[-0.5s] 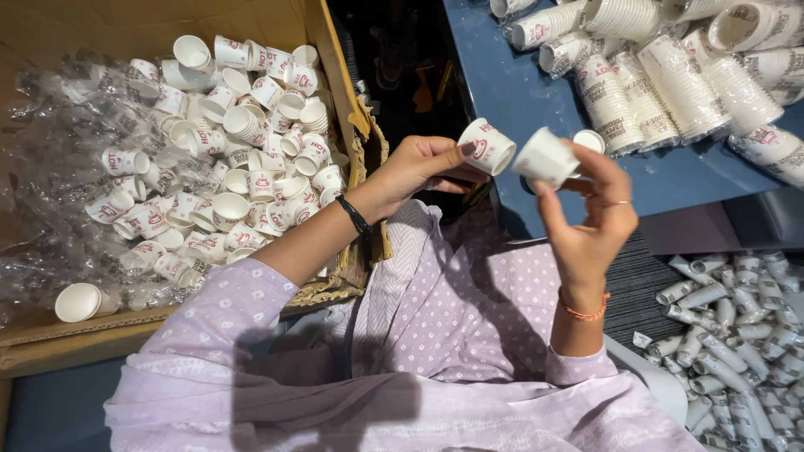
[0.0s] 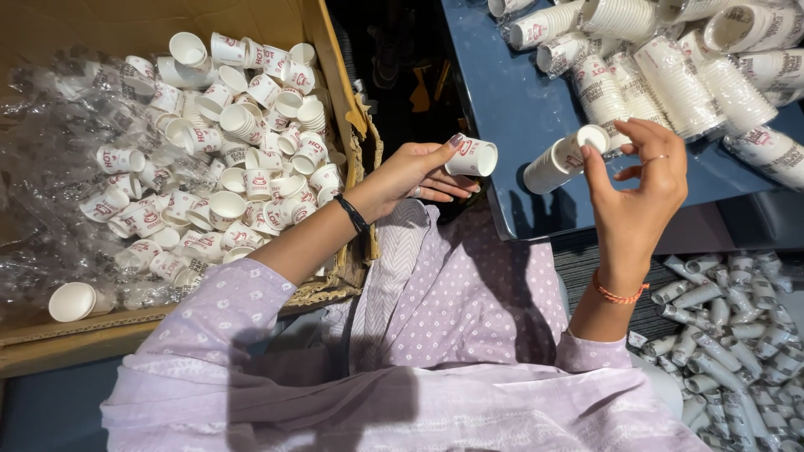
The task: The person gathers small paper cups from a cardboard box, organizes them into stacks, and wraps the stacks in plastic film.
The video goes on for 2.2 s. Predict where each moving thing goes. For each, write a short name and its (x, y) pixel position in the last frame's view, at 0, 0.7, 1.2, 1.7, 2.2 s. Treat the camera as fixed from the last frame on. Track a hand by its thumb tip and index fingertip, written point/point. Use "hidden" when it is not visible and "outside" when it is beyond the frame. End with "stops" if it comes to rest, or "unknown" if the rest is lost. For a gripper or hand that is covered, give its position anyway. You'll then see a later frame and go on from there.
white paper cup with red print: (580, 147) (557, 159) stops
white paper cup with red print: (471, 156) (598, 140) (583, 139) (570, 157) (570, 157)
left hand: (454, 141)/(469, 161) (465, 142)/(492, 167) (456, 130)/(492, 168) (418, 93)/(460, 108) (310, 148)/(311, 142)
right hand: (591, 152)/(617, 132) (573, 161)/(599, 148) (607, 147)/(612, 129) (585, 192)/(643, 154) (599, 190)/(634, 153)

